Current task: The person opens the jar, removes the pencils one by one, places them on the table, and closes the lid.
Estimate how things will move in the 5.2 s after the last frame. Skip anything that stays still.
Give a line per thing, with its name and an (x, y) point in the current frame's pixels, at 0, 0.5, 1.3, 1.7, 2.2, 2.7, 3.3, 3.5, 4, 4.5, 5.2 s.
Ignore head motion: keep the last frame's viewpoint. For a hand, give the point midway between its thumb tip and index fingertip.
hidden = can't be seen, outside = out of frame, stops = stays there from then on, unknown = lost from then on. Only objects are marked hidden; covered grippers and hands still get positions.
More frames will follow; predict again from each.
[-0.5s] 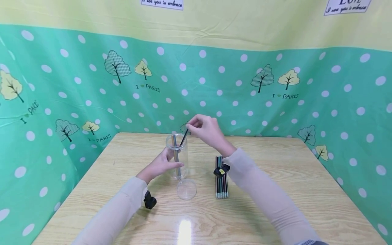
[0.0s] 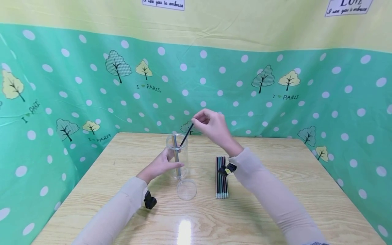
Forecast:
black pencil: (186, 135) (191, 130) (200, 124) (204, 123) (211, 123) (223, 127) (227, 132) (228, 135) (231, 144) (232, 152) (230, 169)
right hand: (191, 120) (198, 114) (212, 107) (219, 106) (227, 104) (232, 104) (233, 106) (233, 109) (232, 118) (232, 128) (227, 146)

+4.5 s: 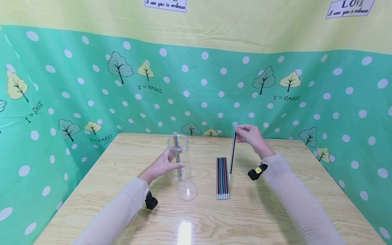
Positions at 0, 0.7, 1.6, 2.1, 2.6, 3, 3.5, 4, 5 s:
black pencil: (233, 153) (230, 169) (229, 177) (227, 177) (228, 177) (228, 177) (232, 188) stops
right hand: (233, 129) (229, 147) (226, 158) (225, 159) (225, 159) (225, 159) (227, 157) (221, 145) (185, 136)

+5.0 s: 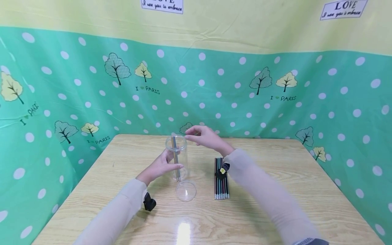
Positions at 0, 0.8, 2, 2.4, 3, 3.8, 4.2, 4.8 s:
teal pencil: (175, 157) (175, 157) (176, 157) (176, 157) (178, 157) (179, 155) (179, 149) (184, 136)
right hand: (182, 136) (171, 137) (170, 138) (170, 138) (170, 138) (174, 136) (176, 129) (182, 118)

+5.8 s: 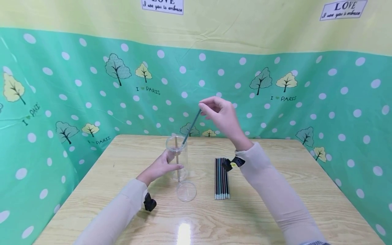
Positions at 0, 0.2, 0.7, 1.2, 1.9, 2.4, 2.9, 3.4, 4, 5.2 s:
teal pencil: (192, 127) (195, 125) (203, 122) (215, 134) (218, 144) (224, 153) (225, 160) (230, 171) (230, 176) (230, 178)
right hand: (197, 105) (201, 103) (211, 101) (218, 107) (221, 116) (225, 126) (227, 138) (229, 150) (227, 157) (226, 159)

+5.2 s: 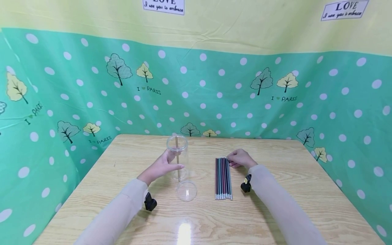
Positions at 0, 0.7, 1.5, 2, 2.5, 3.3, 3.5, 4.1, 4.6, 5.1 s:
teal pencil: (230, 178) (230, 187) stops
gold pencil: (178, 158) (178, 158) (178, 158) (178, 158) (178, 158) (178, 158) (178, 158) (178, 157) (178, 153) (180, 147)
right hand: (226, 159) (226, 155) (209, 142) (189, 136) (175, 137) (172, 139) (173, 139) (172, 138) (175, 132) (178, 127)

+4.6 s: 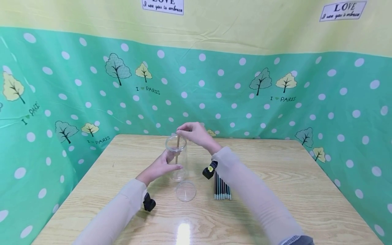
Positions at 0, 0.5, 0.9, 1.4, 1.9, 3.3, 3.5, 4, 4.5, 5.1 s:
gold pencil: (178, 153) (179, 147) (182, 143) (186, 137) (190, 131) (210, 129) (216, 133) (230, 148) (236, 164) (236, 171)
right hand: (174, 132) (177, 128) (181, 125) (187, 119) (195, 113) (221, 110) (225, 113) (236, 124) (239, 137) (236, 148)

